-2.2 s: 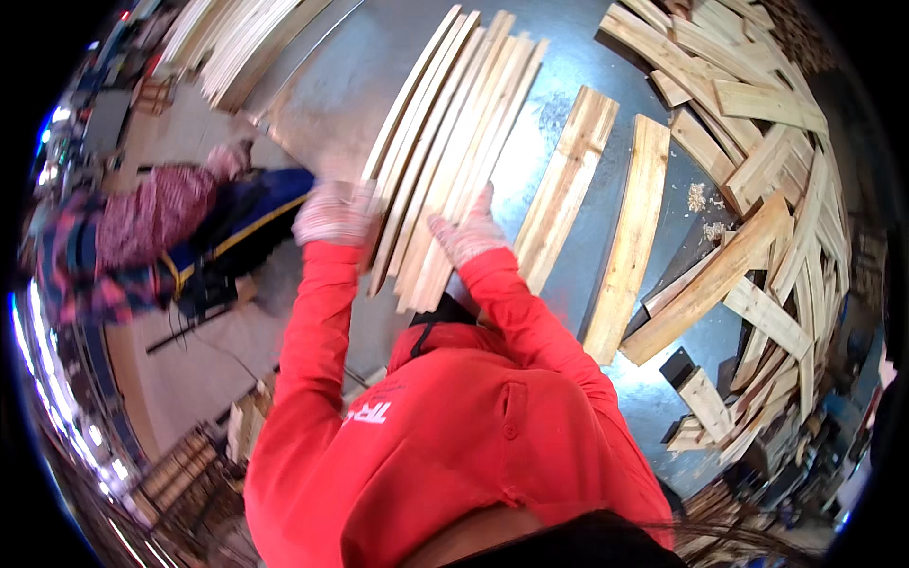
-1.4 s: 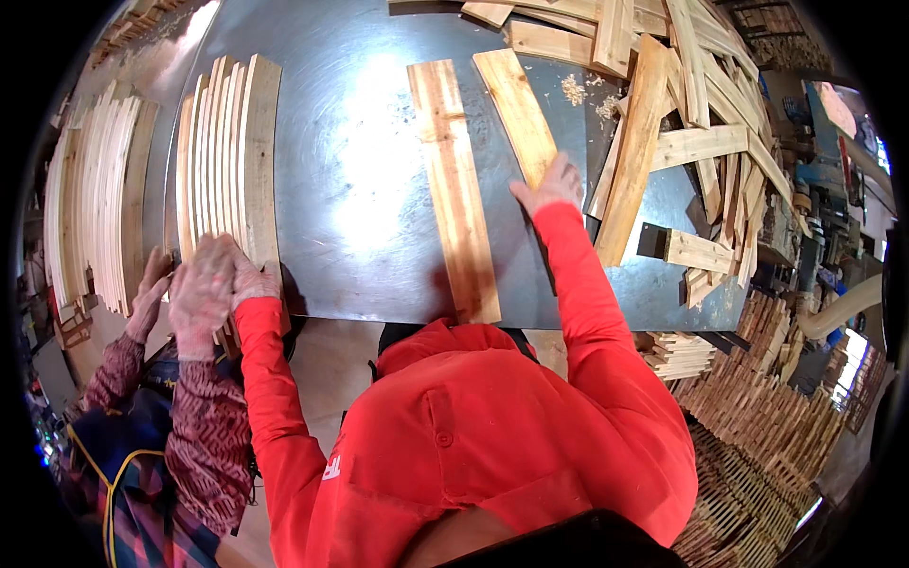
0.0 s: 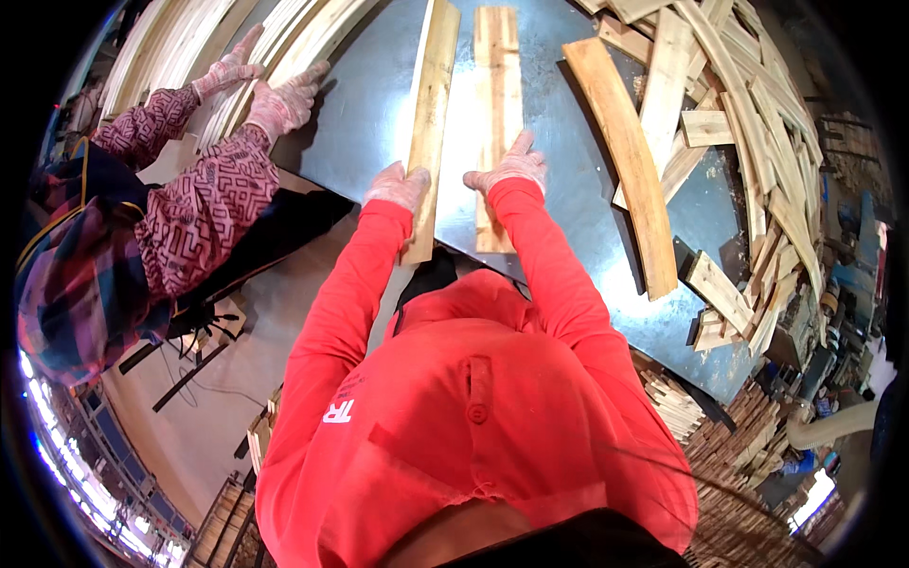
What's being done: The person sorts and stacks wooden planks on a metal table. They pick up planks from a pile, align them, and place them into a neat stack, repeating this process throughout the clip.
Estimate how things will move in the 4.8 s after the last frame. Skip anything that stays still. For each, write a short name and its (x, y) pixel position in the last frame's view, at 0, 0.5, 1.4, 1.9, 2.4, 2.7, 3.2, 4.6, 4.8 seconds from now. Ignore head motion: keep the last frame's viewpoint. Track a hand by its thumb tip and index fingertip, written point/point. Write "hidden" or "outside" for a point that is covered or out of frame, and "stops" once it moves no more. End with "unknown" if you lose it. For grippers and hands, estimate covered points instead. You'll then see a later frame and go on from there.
yellowish wooden plank: (430, 128) (437, 132) (411, 210) (438, 209) (312, 264) (152, 353) (177, 328) hidden hidden
red-streaked wooden plank: (497, 125) (453, 134) (451, 232) (518, 196) (329, 266) (151, 350) (177, 325) hidden hidden
orange-brown wooden plank: (632, 159) (632, 159) (632, 159) (632, 159) (632, 159) (632, 159) hidden (577, 169) (559, 214)
left hand: (424, 171)/(408, 178) (458, 166)/(437, 154) (404, 333)/(422, 294) (422, 352)/(407, 287) (364, 357)/(324, 344) (206, 358)/(194, 363) (182, 332)/(184, 336) (450, 320)/(450, 309) (514, 274)/(517, 283)
right hand: (472, 178)/(528, 140) (484, 184)/(488, 172) (470, 158)/(470, 124) (557, 117)/(541, 105) (302, 239)/(298, 259) (243, 303)/(250, 297) (319, 307)/(330, 302) (604, 217)/(625, 172) (585, 264)/(584, 252)

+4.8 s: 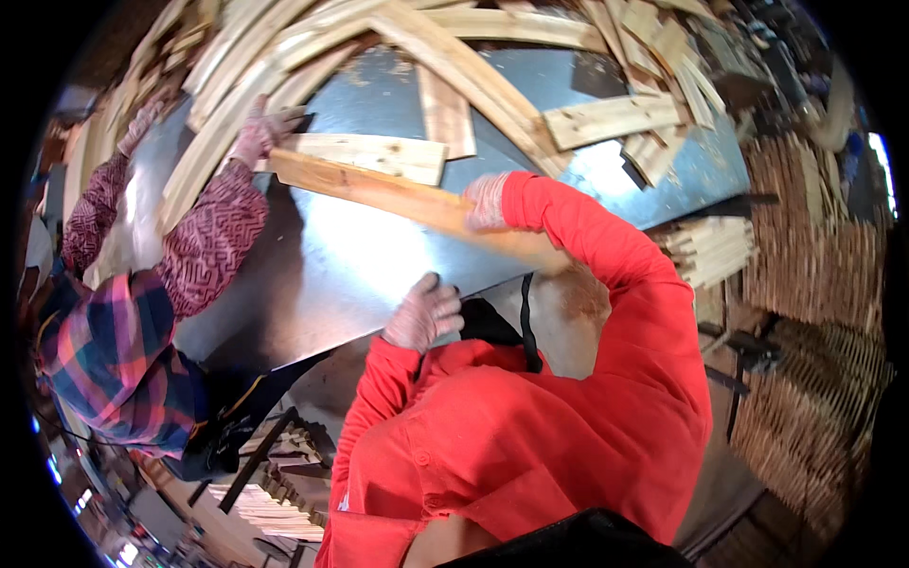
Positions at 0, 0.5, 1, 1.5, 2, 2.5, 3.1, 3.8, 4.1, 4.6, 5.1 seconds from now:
orange-brown wooden plank: (419, 206) (443, 221) (443, 196) (323, 182) (293, 231) (336, 226) (376, 198) (229, 202) (476, 173) (350, 229) (308, 164)
tan wooden plank: (469, 78) (445, 111) (475, 235) (438, 204) (401, 215) (336, 298) (377, 211) hidden hidden hidden hidden
pale knotty plank: (611, 119) (611, 119) (619, 119) (445, 211) (455, 193) (413, 244) (390, 204) (385, 173) (360, 180) (330, 216) (305, 180)
light wooden plank: (504, 26) (504, 26) (504, 26) (504, 26) (415, 60) (361, 137) (374, 162) (325, 175) (304, 199) (317, 206) (292, 183)
long golden plank: hidden hidden hidden hidden hidden hidden (362, 53) (348, 75) (439, 37) (441, 139) (402, 147)
pinkish knotty plank: hidden hidden hidden hidden hidden hidden (270, 91) (270, 91) (356, 50) (382, 128) hidden
left hand: (423, 284)/(445, 285) (430, 232)/(442, 229) (485, 231)/(482, 228) (467, 206)/(477, 205) (439, 219)/(437, 205) (433, 284)/(427, 282) (381, 213)/(394, 192) (366, 189)/(351, 193) (276, 201)/(281, 200) (312, 173)/(272, 194) (340, 204)/(280, 212)
right hand: (470, 218)/(468, 208) (475, 186)/(501, 140) (587, 127)/(568, 100) (407, 208)/(409, 155) (438, 87)/(400, 48) (420, 140)/(364, 131) (462, 174)/(434, 133) (402, 74)/(365, 55) (455, 36)/(420, 76) (454, 157)/(427, 170) (412, 159)/(397, 164)

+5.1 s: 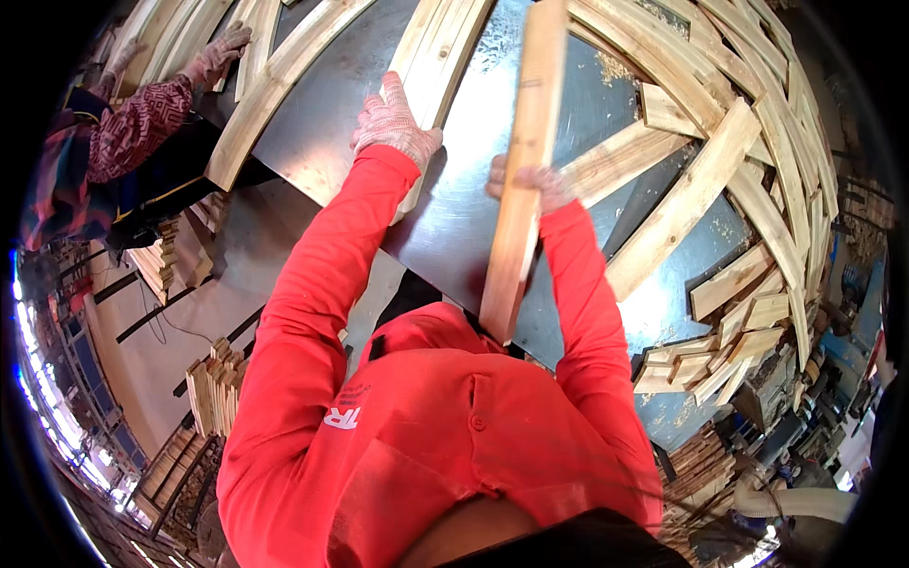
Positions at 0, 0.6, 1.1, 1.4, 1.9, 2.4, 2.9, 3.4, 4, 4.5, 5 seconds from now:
orange-brown wooden plank: (452, 78) (466, 115) (423, 90) (443, 66) hidden hidden hidden hidden (366, 1) (366, 1) (343, 15)
pale knotty plank: (433, 82) (433, 113) (388, 78) (411, 63) (342, 112) (342, 112) (342, 112) (342, 112) (342, 112) (258, 94) (285, 95)
light wooden plank: (419, 78) (413, 106) (371, 72) (394, 62) (320, 110) (320, 110) hidden hidden (280, 134) (275, 107) (323, 121)
long golden plank: (527, 170) (471, 135) (462, 122) (492, 127) (437, 150) (176, 373) (124, 278) hidden hidden hidden hidden
pinkish knotty plank: hidden hidden hidden hidden (429, 89) (414, 73) hidden hidden (390, 42) (390, 42) (371, 64)
long cream plank: (689, 202) (689, 202) (689, 202) (689, 202) (689, 202) (689, 202) (689, 202) (689, 202) (689, 202) (601, 41) outside
left hand: (431, 131)/(384, 75) (394, 113)/(377, 125) (385, 145)/(338, 97) (393, 155)/(348, 101) (406, 270)/(403, 244) (238, 387)/(230, 375) (147, 278)/(154, 281) (176, 220)/(182, 217) (370, 244)/(375, 204) (313, 176)/(305, 151) (291, 150)/(286, 148)
right hand: (521, 174)/(508, 157) (452, 127)/(454, 120) (477, 105)/(492, 98) (523, 103)/(522, 99) (515, 73)/(487, 58) (412, 136)/(410, 109) (405, 150)/(428, 133) (370, 258)/(396, 256) (468, 166)/(499, 147) (563, 162)/(613, 138) (430, 85)/(447, 45)

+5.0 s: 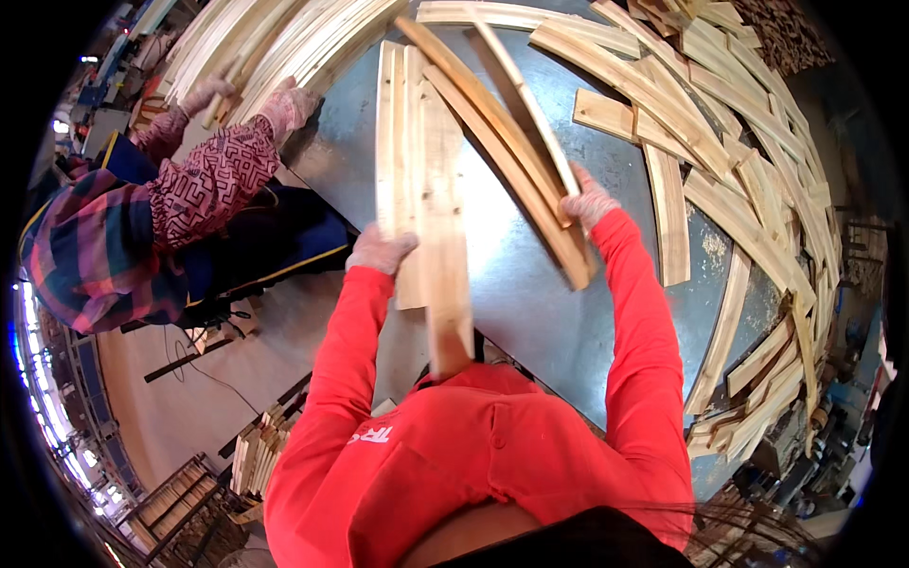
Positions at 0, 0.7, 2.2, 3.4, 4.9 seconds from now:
orange-brown wooden plank: (490, 114) (404, 115) hidden hidden hidden
pale knotty plank: (409, 177) (380, 100) hidden hidden hidden
light wooden plank: (443, 213) (381, 130) hidden hidden hidden
long cream plank: (531, 106) (505, 166) (657, 255) (557, 183) (613, 260)
pale wooden plank: hidden hidden (705, 202) (631, 137) (731, 275)
beige wooden plank: hidden hidden hidden (694, 124) (738, 208)
left hand: (412, 238)/(399, 232) (374, 175)/(336, 135) (576, 352)/(562, 300) (533, 290)/(510, 256) (538, 340)/(513, 291)
right hand: (561, 206)/(568, 163) (510, 239)/(507, 223) (717, 229)/(725, 192) (679, 199)/(680, 144) (741, 265)/(758, 251)

